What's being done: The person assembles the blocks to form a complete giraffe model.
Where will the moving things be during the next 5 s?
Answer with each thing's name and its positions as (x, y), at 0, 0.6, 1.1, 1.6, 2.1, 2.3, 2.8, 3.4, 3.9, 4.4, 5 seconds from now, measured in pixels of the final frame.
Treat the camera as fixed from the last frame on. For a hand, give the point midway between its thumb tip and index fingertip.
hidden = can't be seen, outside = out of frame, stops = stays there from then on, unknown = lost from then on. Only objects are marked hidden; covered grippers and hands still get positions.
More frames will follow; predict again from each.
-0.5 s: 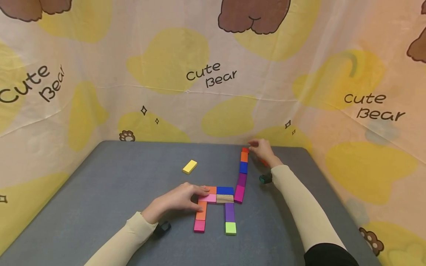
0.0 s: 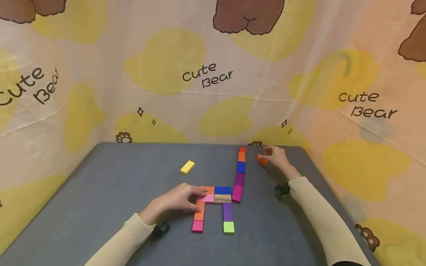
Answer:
orange triangular block: (262, 160) (262, 158) (262, 158) (257, 153) (254, 153) stops
right hand: (259, 153) (261, 161) (263, 159) (258, 154) (254, 154) (254, 153) (253, 153) (261, 150) (243, 171) (233, 184) (233, 184)

